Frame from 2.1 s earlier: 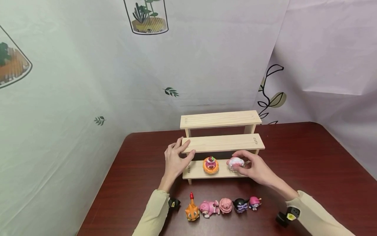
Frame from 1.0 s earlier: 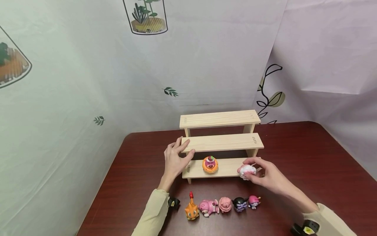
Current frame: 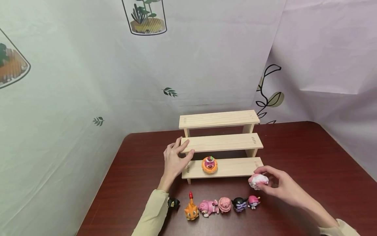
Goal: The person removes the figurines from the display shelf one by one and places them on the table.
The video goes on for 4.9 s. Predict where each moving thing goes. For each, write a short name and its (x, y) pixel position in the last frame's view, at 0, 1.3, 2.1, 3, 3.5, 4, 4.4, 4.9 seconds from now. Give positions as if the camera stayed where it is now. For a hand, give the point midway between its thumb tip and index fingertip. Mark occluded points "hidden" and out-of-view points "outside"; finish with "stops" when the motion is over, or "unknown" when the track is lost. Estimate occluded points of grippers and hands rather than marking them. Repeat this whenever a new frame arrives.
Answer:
white and pink figurine: (258, 182) (269, 190) (270, 196) stops
right hand: (256, 183) (267, 191) (268, 198) (266, 199) (267, 199) (268, 186) (252, 175) (234, 168)

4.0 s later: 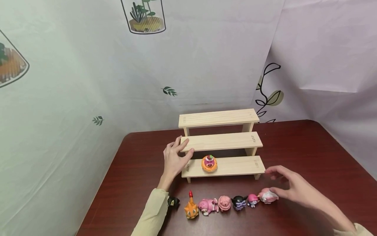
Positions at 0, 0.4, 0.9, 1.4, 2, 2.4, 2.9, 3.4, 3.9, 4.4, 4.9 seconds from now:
orange and magenta tart figurine: (209, 164) (209, 164) (209, 164) (209, 164) (209, 164) (210, 163) (210, 164) (210, 164) (216, 165) (225, 166) (236, 168)
right hand: (267, 184) (251, 174) (233, 167) (221, 165) (211, 164) (207, 164) (206, 165) (208, 165) (214, 167) (223, 168) (234, 170)

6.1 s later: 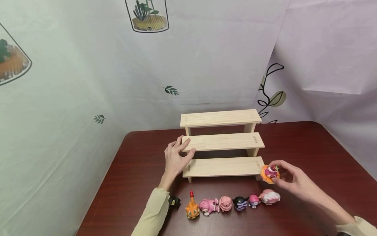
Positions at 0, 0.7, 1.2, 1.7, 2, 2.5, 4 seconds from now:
orange and magenta tart figurine: (270, 174) (283, 179) (287, 185) (289, 190) (290, 191) (290, 194) hidden
right hand: (270, 176) (284, 181) (289, 188) (289, 192) (291, 194) (290, 196) unknown

